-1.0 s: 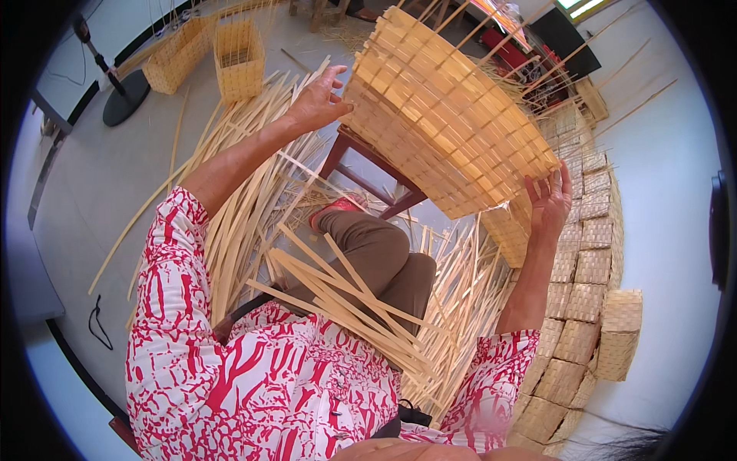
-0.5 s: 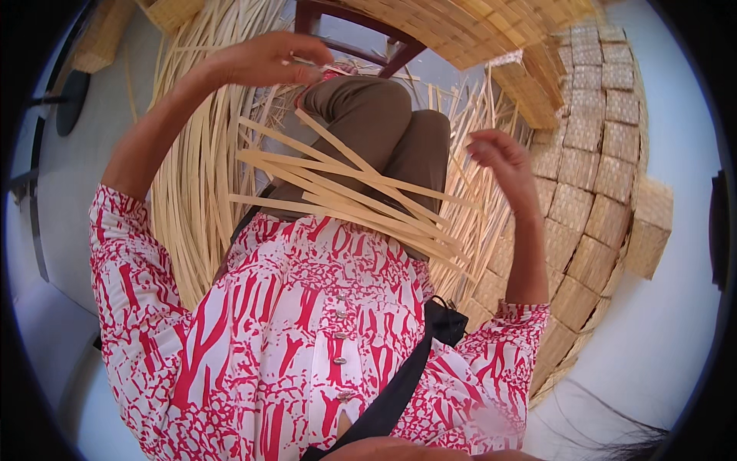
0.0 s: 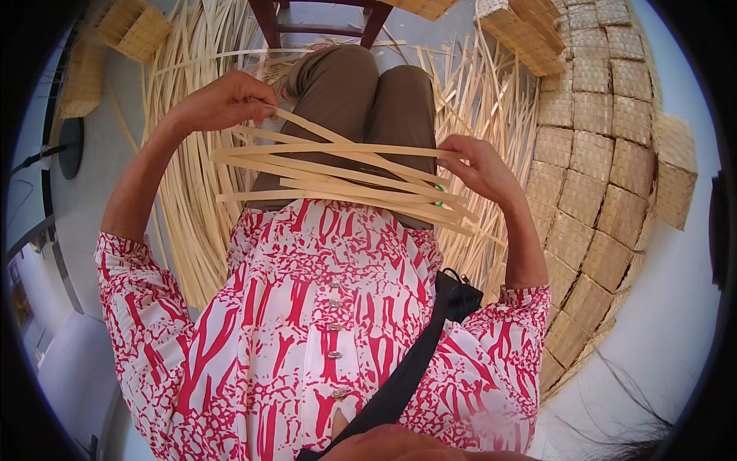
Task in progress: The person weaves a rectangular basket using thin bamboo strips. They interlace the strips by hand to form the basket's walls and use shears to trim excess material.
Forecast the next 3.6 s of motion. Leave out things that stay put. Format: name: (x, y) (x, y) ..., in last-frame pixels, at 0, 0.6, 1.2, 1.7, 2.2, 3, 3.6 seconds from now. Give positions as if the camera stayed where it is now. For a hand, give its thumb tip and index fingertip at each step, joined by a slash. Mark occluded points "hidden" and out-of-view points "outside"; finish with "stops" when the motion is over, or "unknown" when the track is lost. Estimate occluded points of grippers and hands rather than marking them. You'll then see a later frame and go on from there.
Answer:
partly woven rectangular bamboo basket: (424, 6) (424, 6) outside outside outside outside outside
thin flat bamboo strip: (332, 148) (375, 31) hidden hidden hidden hidden hidden
left hand: (271, 115)/(271, 116) (221, 14)/(222, 12) unknown
right hand: (441, 159)/(444, 153) (499, 91)/(492, 94) (588, 8)/outside outside outside outside outside

